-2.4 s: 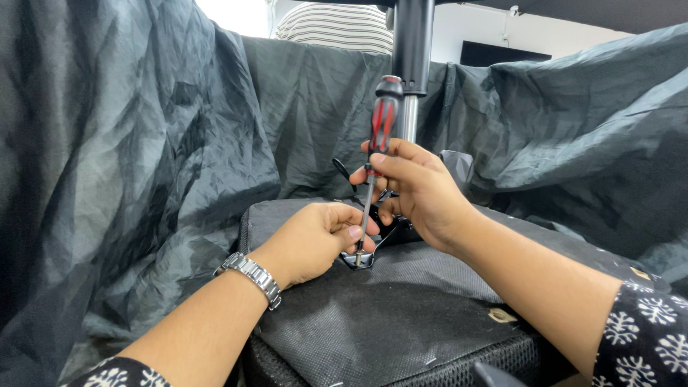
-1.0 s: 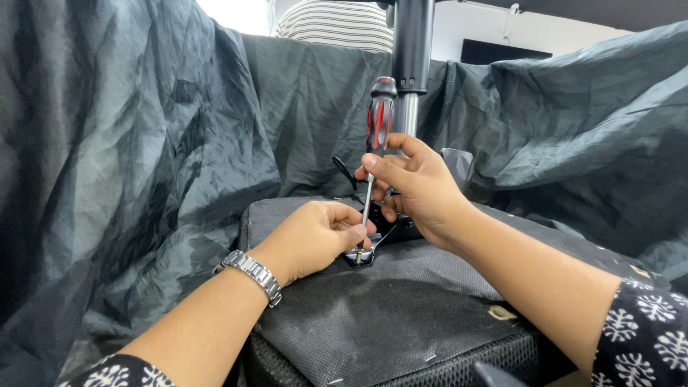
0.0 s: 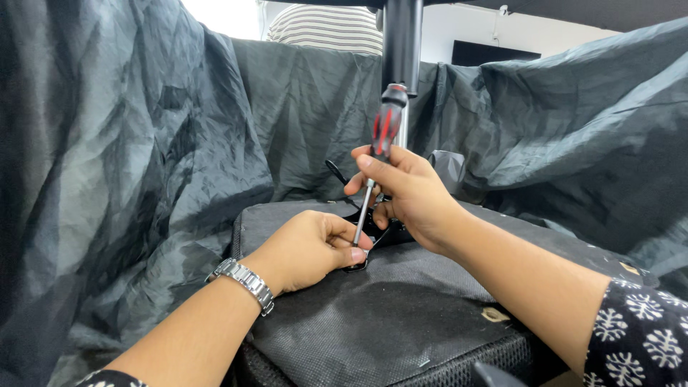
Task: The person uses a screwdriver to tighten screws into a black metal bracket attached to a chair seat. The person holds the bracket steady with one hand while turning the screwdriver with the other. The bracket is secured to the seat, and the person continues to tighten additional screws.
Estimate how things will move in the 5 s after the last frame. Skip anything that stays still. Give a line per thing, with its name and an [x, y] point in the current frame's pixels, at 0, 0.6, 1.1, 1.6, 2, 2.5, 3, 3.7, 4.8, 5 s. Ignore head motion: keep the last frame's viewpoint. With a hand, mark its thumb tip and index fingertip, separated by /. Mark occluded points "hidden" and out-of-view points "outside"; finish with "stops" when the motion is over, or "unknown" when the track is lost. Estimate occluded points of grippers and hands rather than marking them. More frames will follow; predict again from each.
right hand: [365, 158]/[355, 158] [379, 154]/[358, 149] [360, 163]/[374, 160] [382, 163]/[363, 148] [361, 169]/[359, 151] [374, 165]/[359, 155] [358, 166]/[363, 169] [384, 160]/[360, 148] [366, 159]/[354, 156] [361, 160]/[366, 179]

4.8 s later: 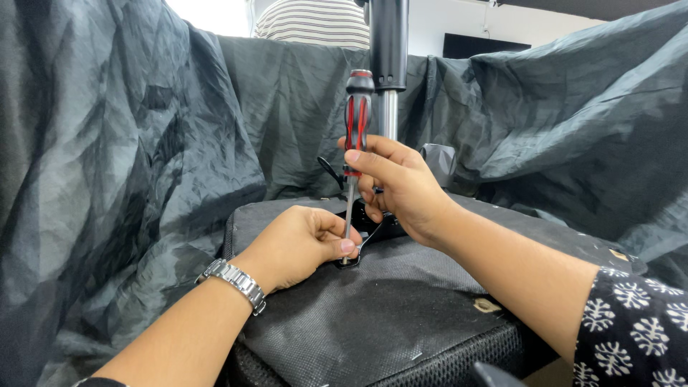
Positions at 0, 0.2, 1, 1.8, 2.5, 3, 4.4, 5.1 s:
red and black screwdriver: [353, 163] [356, 164] [366, 166] [358, 168] [357, 168] [362, 168] [357, 167] [363, 171]
right hand: [353, 153]/[341, 151] [349, 155]/[355, 174] [370, 151]/[352, 142] [363, 148]/[359, 155] [350, 156]/[359, 161] [351, 150]/[361, 160] [367, 149]/[358, 151] [346, 161]/[367, 159]

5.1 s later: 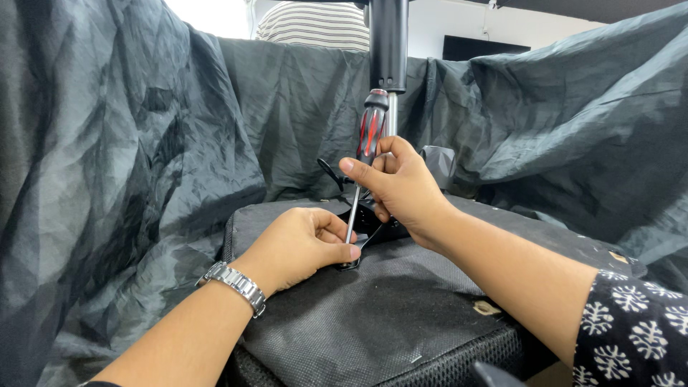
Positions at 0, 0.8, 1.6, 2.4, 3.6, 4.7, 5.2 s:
right hand: [346, 163]/[366, 160] [353, 157]/[357, 157] [365, 153]/[348, 146] [362, 149]/[358, 156] [355, 159]/[352, 148] [358, 159]/[355, 146] [344, 167]/[358, 162]

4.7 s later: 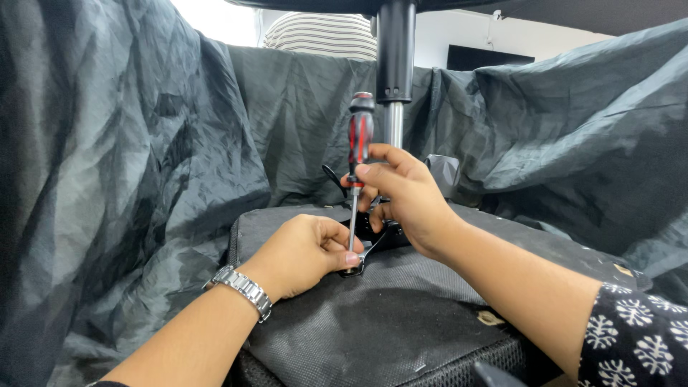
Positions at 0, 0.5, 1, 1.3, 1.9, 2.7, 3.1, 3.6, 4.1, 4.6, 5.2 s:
right hand: [364, 168]/[361, 155] [350, 175]/[364, 170] [358, 169]/[348, 169] [352, 171]/[362, 178] [361, 159]/[361, 169] [373, 158]/[356, 160] [358, 166]/[359, 169] [370, 156]/[364, 168] [353, 166]/[367, 163] [365, 161]/[352, 162] [351, 169]/[355, 173]

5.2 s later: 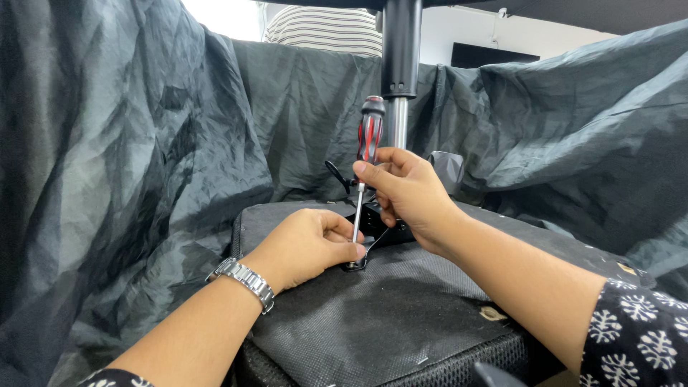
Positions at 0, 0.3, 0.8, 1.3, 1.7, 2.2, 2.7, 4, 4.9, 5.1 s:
red and black screwdriver: [363, 175] [369, 178] [368, 176] [376, 181] [369, 178] [379, 187] [377, 185] [369, 173] stops
left hand: [360, 253]/[357, 244] [361, 256]/[348, 245] [357, 258]/[353, 250] [361, 255]/[348, 245] [358, 251]/[351, 246] [363, 263]/[353, 251] [359, 257]/[352, 247] [358, 228]/[356, 240] [365, 251]/[360, 247] [365, 263]/[358, 248]
right hand: [357, 165]/[361, 169] [356, 169]/[377, 167] [374, 155]/[363, 152] [361, 164]/[382, 167] [380, 154]/[375, 161] [381, 163]/[390, 171] [380, 161]/[389, 167] [361, 160]/[373, 162] [362, 164]/[363, 167] [364, 164]/[365, 169]

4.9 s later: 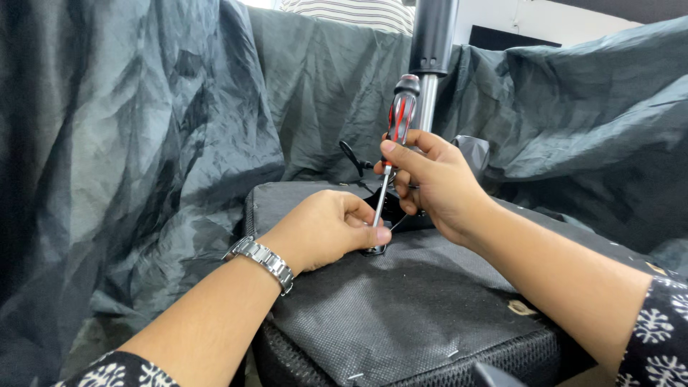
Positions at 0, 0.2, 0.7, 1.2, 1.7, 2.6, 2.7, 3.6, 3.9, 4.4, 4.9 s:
left hand: [383, 237]/[377, 232] [383, 250]/[375, 234] [377, 248]/[377, 235] [379, 224]/[374, 223] [378, 230]/[376, 229] [383, 233]/[373, 228] [379, 234]/[372, 230] [378, 234]/[371, 229] [374, 234]/[375, 231] [384, 233]/[371, 226] [374, 233]/[372, 231]

